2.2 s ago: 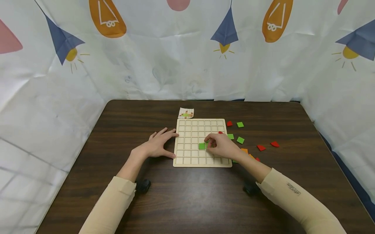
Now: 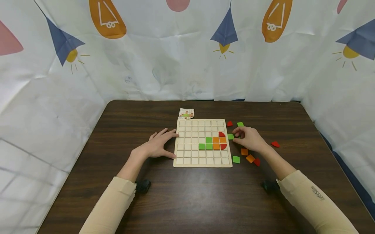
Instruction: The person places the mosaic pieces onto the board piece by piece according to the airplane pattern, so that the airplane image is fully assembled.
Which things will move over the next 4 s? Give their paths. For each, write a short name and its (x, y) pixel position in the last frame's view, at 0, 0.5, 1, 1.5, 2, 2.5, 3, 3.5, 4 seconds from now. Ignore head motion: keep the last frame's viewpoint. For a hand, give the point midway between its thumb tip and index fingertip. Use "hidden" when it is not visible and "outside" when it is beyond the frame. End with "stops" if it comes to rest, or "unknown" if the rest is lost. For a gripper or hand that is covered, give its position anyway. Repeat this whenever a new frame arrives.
green square tile: (230, 136) (230, 137) (230, 137) (231, 134) (232, 133) (230, 133) (226, 133) (219, 134) (214, 135)
right hand: (229, 138) (229, 138) (227, 138) (228, 137) (229, 135) (226, 136) (223, 135) (215, 135) (210, 136)

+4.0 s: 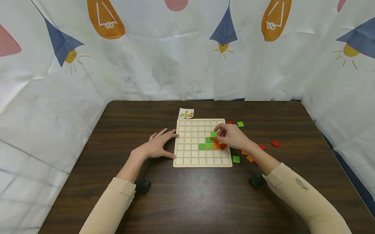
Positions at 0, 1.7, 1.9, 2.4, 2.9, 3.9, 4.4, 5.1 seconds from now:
green square tile: (214, 135) (204, 138) (204, 138) (203, 139) stops
right hand: (210, 136) (200, 139) (199, 139) (198, 140) (197, 141) (204, 143) (210, 142) (221, 142)

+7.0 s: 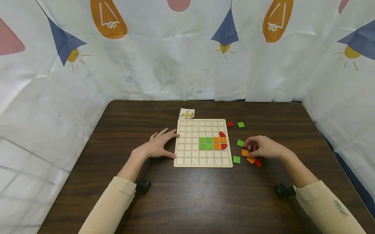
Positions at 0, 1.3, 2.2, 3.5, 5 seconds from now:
orange square tile: (251, 159) (245, 152) (246, 149) (243, 142) (222, 140)
orange square tile: (245, 153) (240, 146) (239, 144) stops
green square tile: (240, 143) (238, 139) (237, 137) stops
right hand: (242, 153) (240, 151) (242, 151) (240, 145) (219, 142)

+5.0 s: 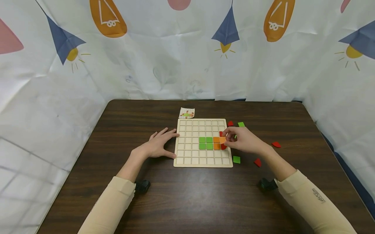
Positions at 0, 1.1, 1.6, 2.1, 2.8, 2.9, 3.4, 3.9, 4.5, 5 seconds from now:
orange square tile: (223, 140) (214, 140) (209, 142) (206, 141) (202, 143) (202, 143) (200, 144) (205, 139) (204, 133) (202, 134)
right hand: (219, 142) (210, 142) (205, 143) (202, 142) (198, 145) (197, 145) (196, 147) (200, 141) (199, 134) (198, 135)

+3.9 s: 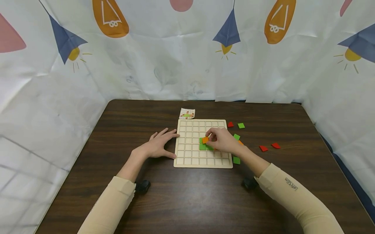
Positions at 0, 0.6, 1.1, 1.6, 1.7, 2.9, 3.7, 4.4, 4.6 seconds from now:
right hand: (201, 142) (199, 134) (198, 135) (206, 133) (207, 133) (225, 124) (228, 126) (223, 125) (220, 125)

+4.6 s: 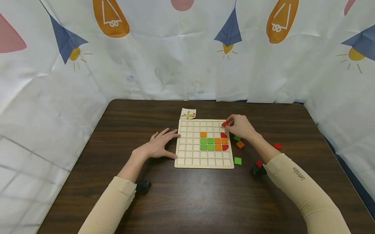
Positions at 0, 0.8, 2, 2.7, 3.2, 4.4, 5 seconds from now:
red quarter-circle tile: (225, 124) (219, 126) (215, 127) (214, 128) (214, 127) (206, 129) (203, 129)
right hand: (221, 125) (215, 127) (211, 128) (209, 128) (209, 128) (200, 129) (200, 130)

